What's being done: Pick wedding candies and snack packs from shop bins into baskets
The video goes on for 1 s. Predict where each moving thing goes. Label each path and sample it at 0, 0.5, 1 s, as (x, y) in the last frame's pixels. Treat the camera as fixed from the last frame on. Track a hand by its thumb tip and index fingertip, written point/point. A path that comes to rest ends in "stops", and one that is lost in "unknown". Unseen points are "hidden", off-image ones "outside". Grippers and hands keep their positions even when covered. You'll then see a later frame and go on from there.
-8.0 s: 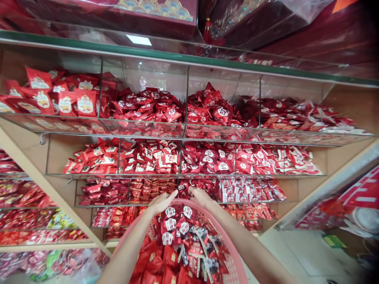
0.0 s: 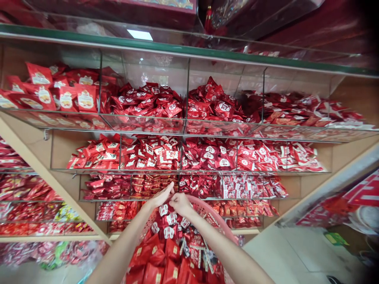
right hand: (169, 202)/(171, 205) (185, 191)/(185, 195) (192, 180)/(196, 182)

